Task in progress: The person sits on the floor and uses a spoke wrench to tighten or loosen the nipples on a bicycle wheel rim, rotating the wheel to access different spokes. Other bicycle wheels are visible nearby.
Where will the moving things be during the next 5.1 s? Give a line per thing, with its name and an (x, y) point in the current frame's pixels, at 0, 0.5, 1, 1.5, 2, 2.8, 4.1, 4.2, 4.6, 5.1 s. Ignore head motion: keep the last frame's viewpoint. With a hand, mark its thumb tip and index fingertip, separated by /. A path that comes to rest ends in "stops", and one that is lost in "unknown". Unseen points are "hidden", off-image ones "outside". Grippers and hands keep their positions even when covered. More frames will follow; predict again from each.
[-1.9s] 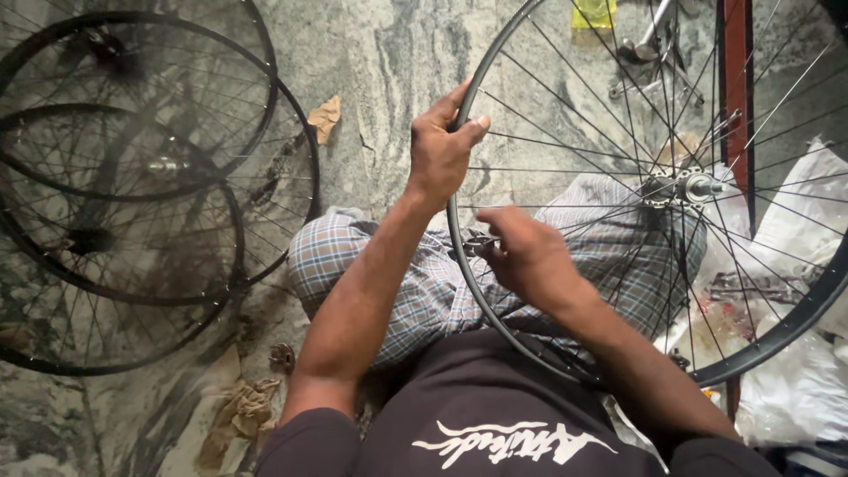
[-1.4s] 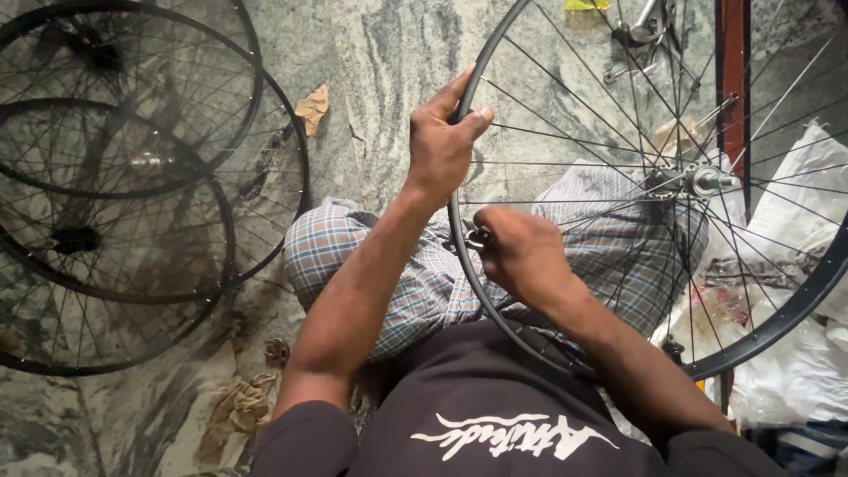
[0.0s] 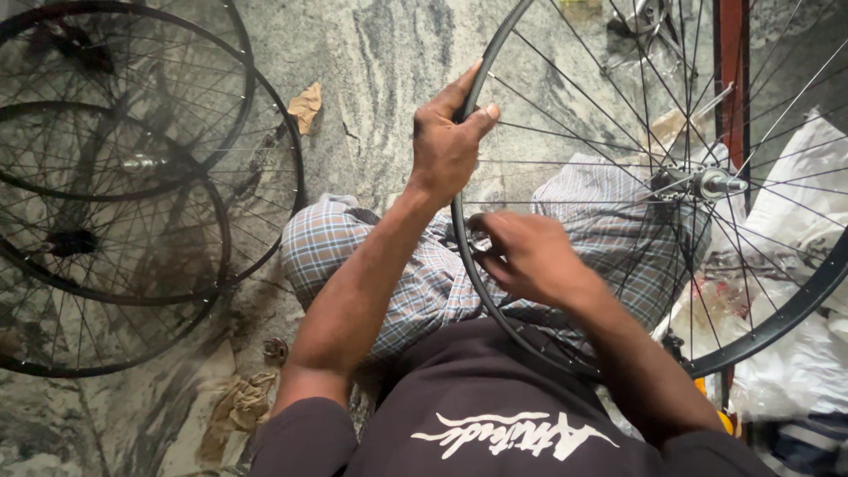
small round metal spoke wrench: (481, 241) (486, 238) (492, 244) (485, 240) (506, 225) (483, 235) (481, 243) (480, 246) stops
right hand: (482, 257)/(480, 229) (491, 260)/(488, 232) (495, 256)/(493, 236) (493, 258)/(502, 243) (505, 236)/(515, 226) (484, 246)/(495, 235) (488, 243)/(486, 233) (484, 249)/(482, 232) (496, 244)/(490, 231) (490, 251)/(488, 238)

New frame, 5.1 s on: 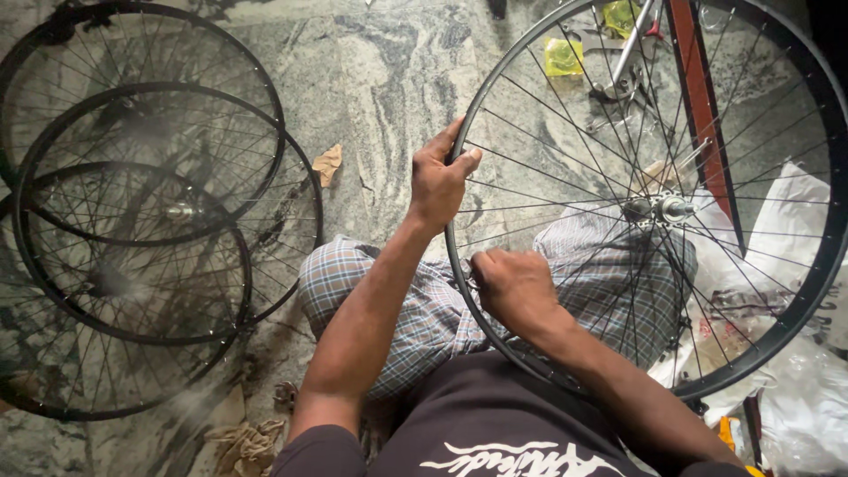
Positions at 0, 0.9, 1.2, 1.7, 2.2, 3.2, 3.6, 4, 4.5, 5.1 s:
black bicycle wheel with silver hub: (656, 208) (651, 206) (649, 202) (647, 204) (645, 205) (640, 207) (642, 209) (642, 214) (642, 210) (638, 207)
small round metal spoke wrench: (474, 277) (475, 272) (477, 272) (475, 272) (494, 268) (483, 247) (465, 246) (471, 270) (465, 271) (464, 269)
left hand: (478, 150)/(466, 115) (477, 153)/(465, 118) (474, 151)/(465, 116) (474, 153)/(464, 119) (474, 149)/(464, 114) (473, 151)/(459, 114) (479, 153)/(459, 109) (470, 145)/(458, 125) (467, 145)/(459, 132) (465, 143)/(459, 134)
right hand: (479, 278)/(476, 266) (483, 273)/(477, 259) (495, 299)/(487, 284) (487, 297)/(480, 280) (487, 275)/(500, 265) (484, 260)/(488, 255) (464, 241)/(458, 233) (466, 284)/(460, 252) (470, 271)/(468, 249) (469, 283)/(457, 262)

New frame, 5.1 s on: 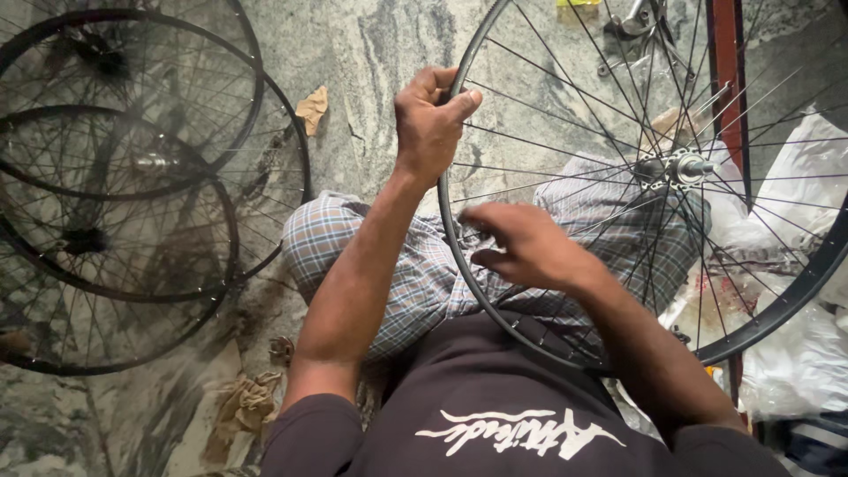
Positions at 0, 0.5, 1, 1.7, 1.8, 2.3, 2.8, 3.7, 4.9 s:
right hand: (476, 250)/(464, 228) (477, 243)/(472, 227) (482, 232)/(476, 222) (482, 240)/(479, 218) (480, 239)/(477, 223) (475, 253)/(469, 230) (475, 241)/(483, 229) (470, 245)/(479, 228) (480, 236)/(471, 221)

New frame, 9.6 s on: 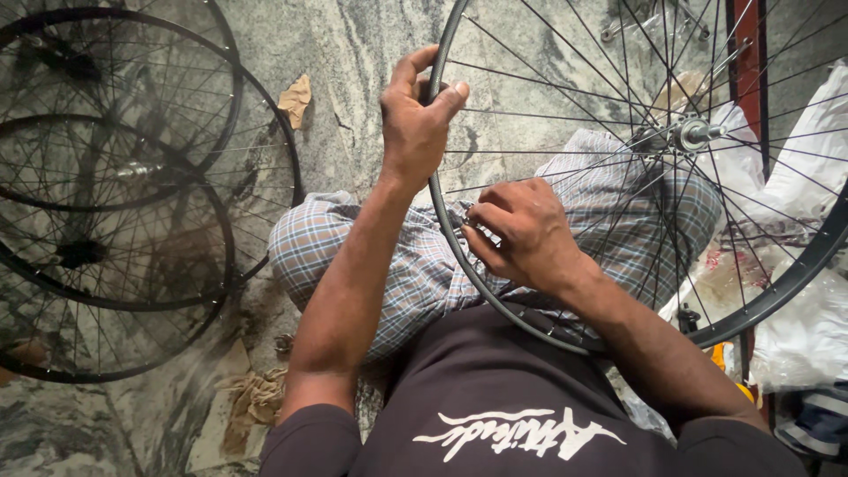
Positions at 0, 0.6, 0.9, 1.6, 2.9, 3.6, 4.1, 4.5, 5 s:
black bicycle wheel with silver hub: (672, 136) (667, 134) (665, 135) (653, 140) (676, 137) stops
small round metal spoke wrench: (469, 216) (461, 216) (459, 222) (471, 250) (472, 226) (468, 229) (471, 229) (474, 227) (468, 232)
left hand: (461, 86)/(438, 52) (456, 90)/(440, 43) (456, 90)/(441, 44) (447, 77)/(430, 51) (461, 87)/(454, 66) stops
right hand: (471, 232)/(474, 218) (472, 232)/(464, 216) (471, 243)/(465, 224) (478, 270)/(478, 258) (481, 249)/(478, 226) (482, 242)/(466, 213) (482, 236)/(472, 210) (474, 237)/(468, 204) (477, 242)/(471, 217)

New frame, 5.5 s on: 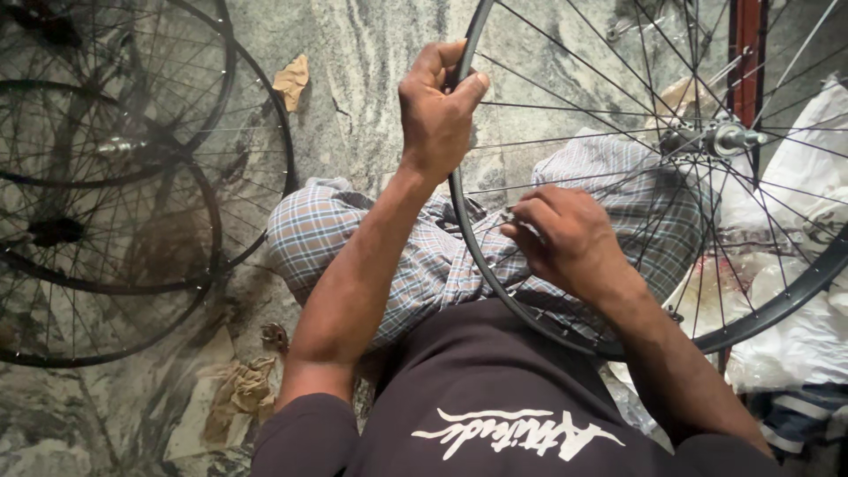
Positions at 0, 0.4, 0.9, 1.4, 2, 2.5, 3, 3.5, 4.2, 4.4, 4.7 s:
black bicycle wheel with silver hub: (698, 138) (700, 139) (699, 142) (697, 138) (707, 135) (721, 141) (721, 143) (712, 136) (707, 124) (700, 125) (690, 133)
small round metal spoke wrench: (509, 217) (492, 222) (486, 223) (485, 221) (485, 221) (498, 221) (501, 227) (505, 240) (490, 213) (483, 220) (482, 215)
left hand: (481, 75)/(474, 55) (482, 74)/(473, 54) (482, 73)/(475, 51) (483, 75)/(475, 51) (482, 73)/(474, 54) (485, 79)/(477, 57) (490, 79)/(481, 57) (492, 81)/(471, 32) (478, 80)/(460, 30) (479, 79)/(460, 31) (478, 79)/(464, 35)
right hand: (501, 231)/(516, 217) (488, 234)/(497, 218) (484, 231)/(492, 216) (494, 229)/(491, 212) (497, 240)/(491, 224) (509, 248)/(508, 215) (507, 242)/(507, 222) (514, 267)/(515, 248) (501, 236)/(494, 217) (495, 232)/(486, 212) (499, 241)/(489, 219)

